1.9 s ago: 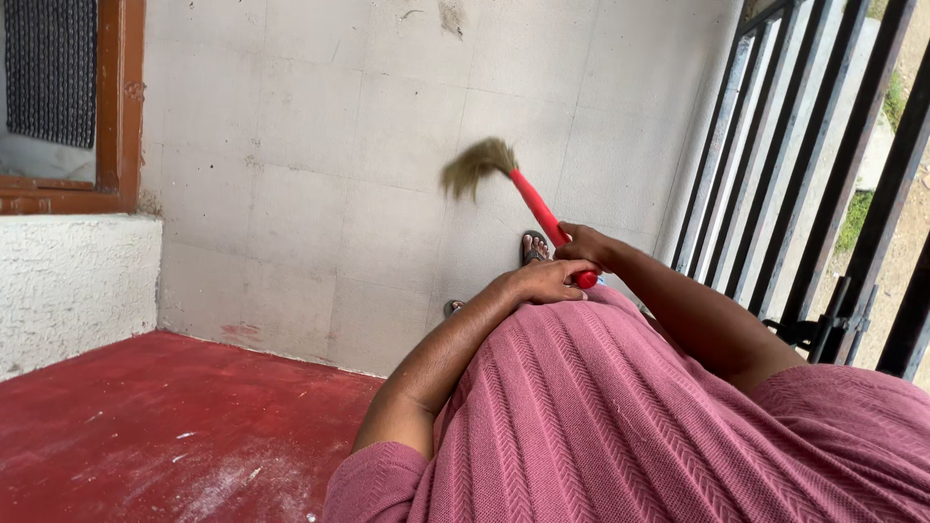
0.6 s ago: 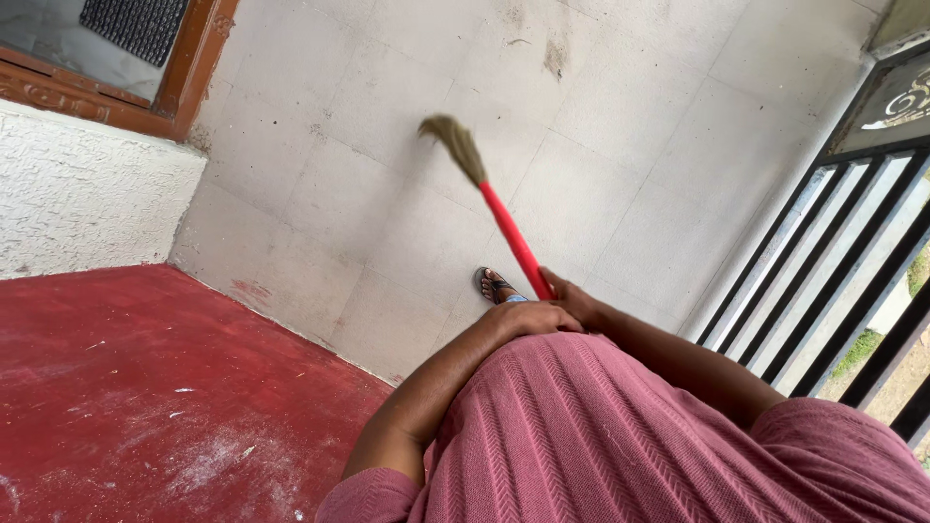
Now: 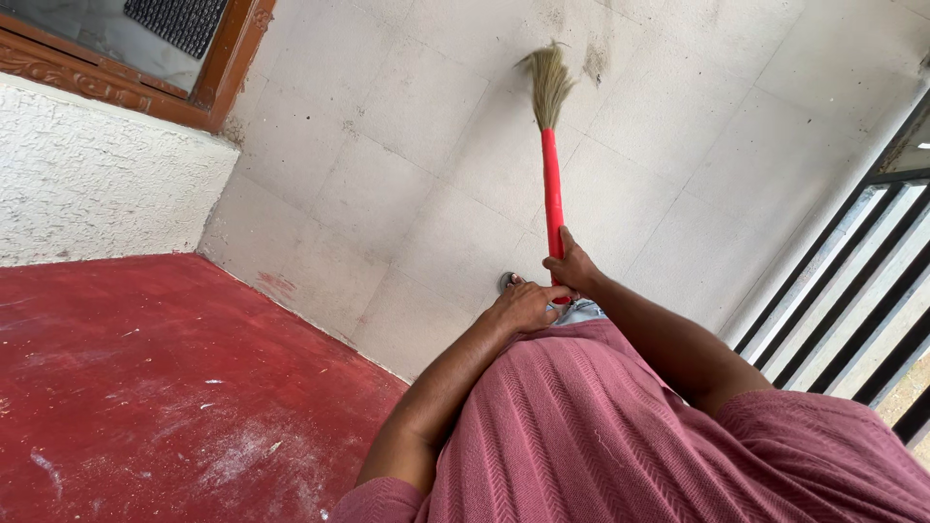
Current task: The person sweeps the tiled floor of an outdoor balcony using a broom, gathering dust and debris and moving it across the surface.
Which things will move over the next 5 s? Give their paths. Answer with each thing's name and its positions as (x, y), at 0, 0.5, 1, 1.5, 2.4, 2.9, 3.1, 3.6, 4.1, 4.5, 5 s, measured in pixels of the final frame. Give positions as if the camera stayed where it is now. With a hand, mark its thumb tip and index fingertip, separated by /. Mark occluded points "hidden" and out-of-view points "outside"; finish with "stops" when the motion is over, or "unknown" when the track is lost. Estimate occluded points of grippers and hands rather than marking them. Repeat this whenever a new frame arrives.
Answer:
grass broom with red handle: (551, 167) (462, 236) (537, 90) (517, 123) (431, 151) (432, 50) (367, 96) (366, 88) (315, 89) (351, 25) (279, 17)
left hand: (558, 317)/(569, 299) (559, 313)/(565, 294) (567, 221)/(568, 209) (577, 202)/(576, 207) (537, 186)/(539, 190) (463, 192)/(471, 185) (449, 182)/(454, 183) (398, 165)/(408, 159) (387, 156)/(391, 156) (386, 108)/(385, 110) (357, 77)/(359, 81)
right hand: (547, 263)/(566, 228) (518, 285)/(513, 267) (542, 186)/(551, 166) (544, 190)/(539, 177) (491, 201)/(486, 179) (451, 152)/(469, 116) (431, 173)/(429, 142) (396, 159)/(411, 150) (361, 164)/(375, 142) (366, 102)/(382, 100) (328, 84)/(330, 62)

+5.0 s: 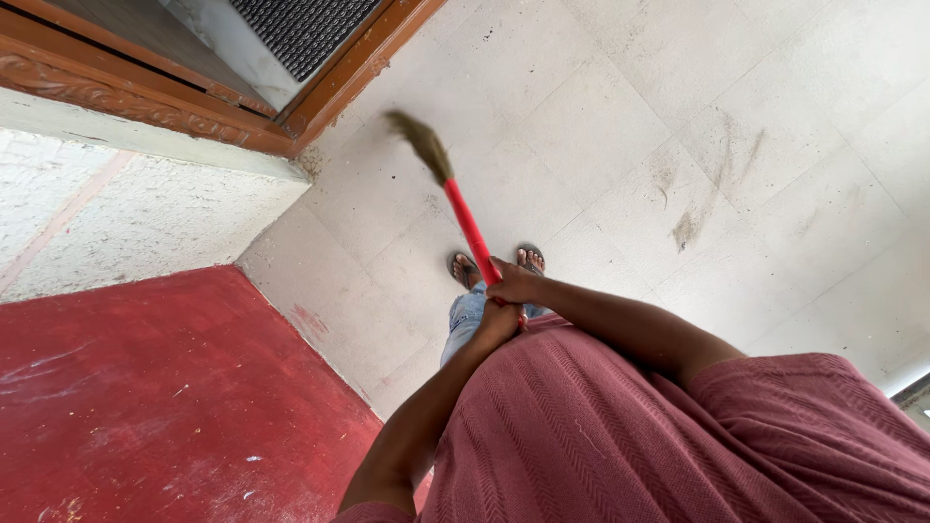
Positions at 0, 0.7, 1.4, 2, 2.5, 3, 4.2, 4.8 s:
grass broom with red handle: (461, 208) (448, 136) (526, 58) outside (540, 70) (636, 55) (602, 180) (747, 192)
left hand: (521, 302)/(523, 309) (464, 255)/(466, 256) (490, 168)/(488, 177) (521, 79)/(518, 84) (510, 152)/(506, 160) (519, 160)/(521, 170) (570, 135)/(565, 131) (641, 190)/(649, 194)
right hand: (489, 293)/(491, 256) (439, 228)/(459, 204) (479, 144)/(491, 143) (513, 47)/(525, 54) (498, 133)/(508, 130) (532, 106)/(570, 114) (563, 187)/(578, 190) (585, 227)/(650, 237)

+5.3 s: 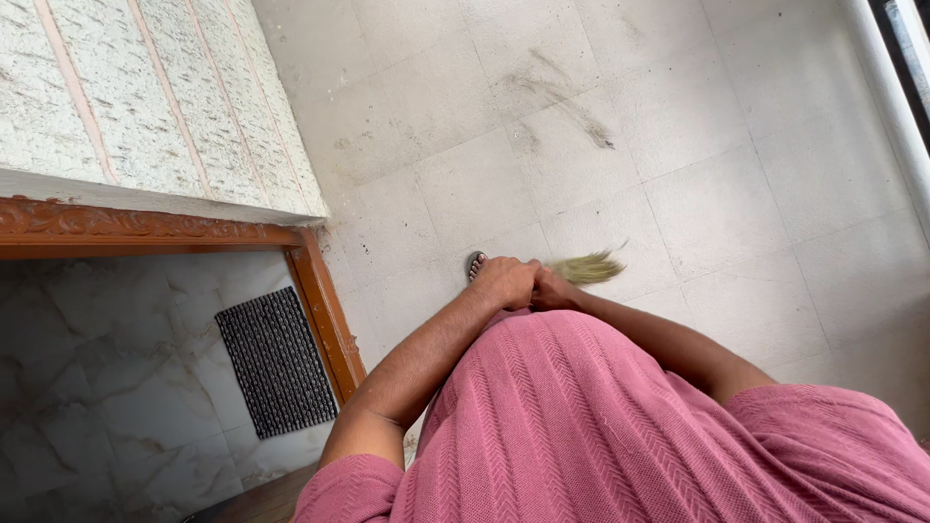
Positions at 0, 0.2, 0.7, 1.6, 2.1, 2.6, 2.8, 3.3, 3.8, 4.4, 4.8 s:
grass broom with red handle: (567, 272) (501, 214) (534, 147) (515, 124) (552, 200) (585, 102) (650, 144) (607, 135) (725, 153) (678, 36) (735, 113)
left hand: (525, 297)/(528, 271) (491, 246)/(487, 225) (487, 243)/(486, 242) (491, 239)/(485, 224) (502, 258)/(500, 257) (501, 215)/(497, 187) (536, 223)/(535, 205) (555, 217)/(551, 216) (625, 201)/(621, 198) (633, 141)/(630, 140) (639, 157)/(634, 158)
right hand: (522, 295)/(519, 283) (480, 257)/(477, 237) (495, 222)/(497, 196) (482, 214)/(487, 194) (492, 257)/(492, 231) (507, 212)/(506, 178) (530, 225)/(549, 188) (548, 213)/(550, 183) (644, 194)/(640, 198) (629, 97)/(644, 101) (646, 127)/(646, 140)

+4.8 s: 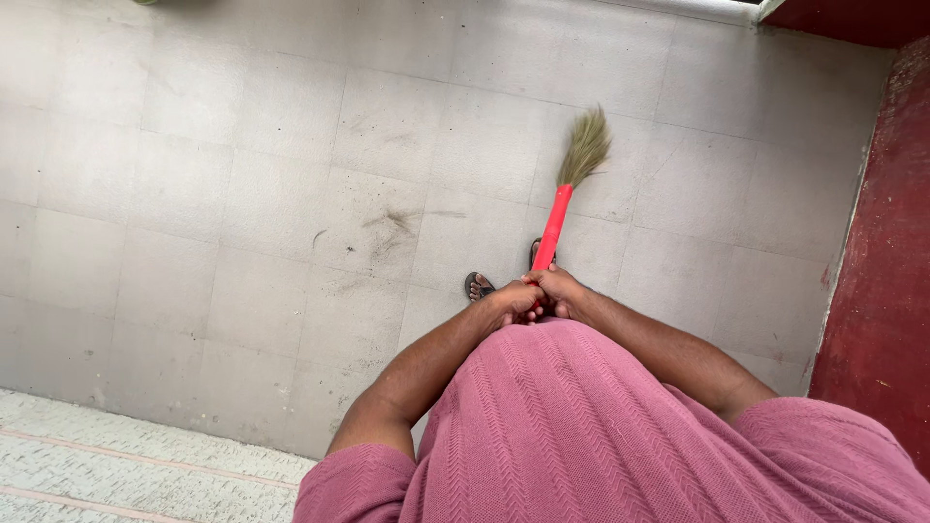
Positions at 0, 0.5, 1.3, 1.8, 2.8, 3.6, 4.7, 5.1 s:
grass broom with red handle: (559, 206) (515, 130) (562, 80) (665, 144) (681, 48) outside outside outside
left hand: (546, 298)/(545, 302) (551, 254)/(550, 259) (600, 209)/(596, 213) (631, 205)/(628, 210) (669, 129)/(664, 135) (781, 57)/(777, 64) (753, 13)/(757, 18) (696, 70)/(701, 73)
right hand: (525, 276)/(532, 273) (525, 231)/(531, 208) (578, 182)/(578, 163) (620, 180)/(620, 190) (652, 102)/(648, 105) (769, 33)/(764, 44) (728, 3)/(726, 11) (684, 37)/(666, 33)

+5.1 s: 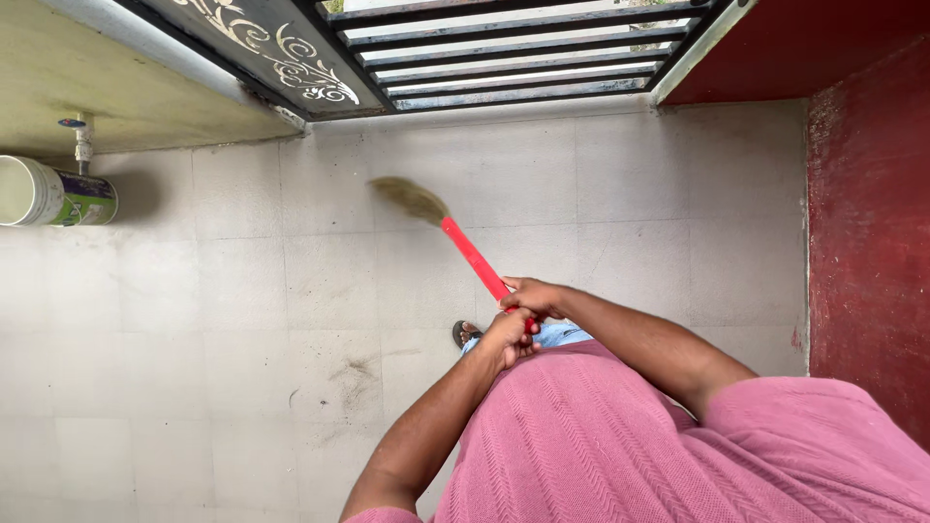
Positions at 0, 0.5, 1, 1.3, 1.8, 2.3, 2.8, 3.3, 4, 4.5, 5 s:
grass broom with red handle: (461, 240) (525, 259) (457, 244) (446, 286) (354, 255) (361, 226) (342, 171) (279, 174) (332, 228) (261, 280) (382, 343)
left hand: (529, 314)/(533, 319) (552, 318)/(554, 325) (514, 343)/(517, 350) (471, 342)/(473, 346) (424, 334)/(430, 340) (404, 276)/(408, 283) (395, 245)/(403, 251) (325, 200)/(335, 206) (375, 263)/(385, 270) (355, 320)/(359, 330) (409, 373)/(414, 372)
right hand: (500, 304)/(496, 277) (523, 309)/(526, 306) (479, 329)/(481, 311) (445, 340)/(453, 354) (388, 326)/(396, 298) (382, 275)/(390, 268) (369, 238)/(374, 226) (316, 211)/(323, 206) (361, 272)/(370, 272) (324, 323)/(323, 306) (404, 366)/(415, 377)

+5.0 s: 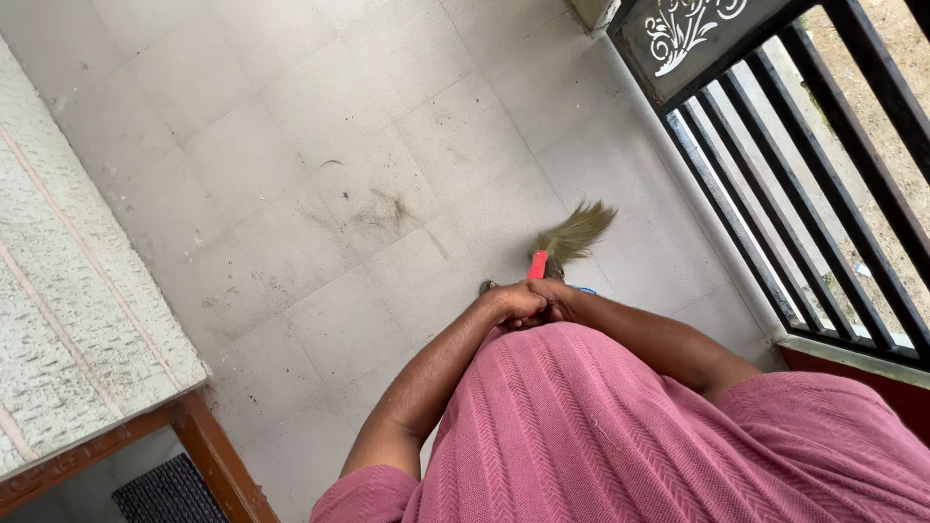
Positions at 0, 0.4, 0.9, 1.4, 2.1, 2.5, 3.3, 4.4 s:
grass broom with red handle: (541, 257) (486, 168) (507, 253) (465, 182) (518, 155) (626, 97) (628, 65) (547, 34)
left hand: (543, 303)/(543, 306) (501, 273)/(484, 267) (507, 314)/(494, 309) (492, 295)/(473, 274) (558, 233)/(535, 225) (595, 208)/(577, 198) (618, 175)/(599, 175) (619, 107)/(593, 127)
right hand: (520, 285)/(514, 300) (480, 243)/(482, 239) (484, 289)/(481, 306) (468, 256)/(472, 254) (525, 213)/(524, 212) (566, 175)/(570, 188) (593, 152)/(594, 149) (577, 106)/(571, 96)

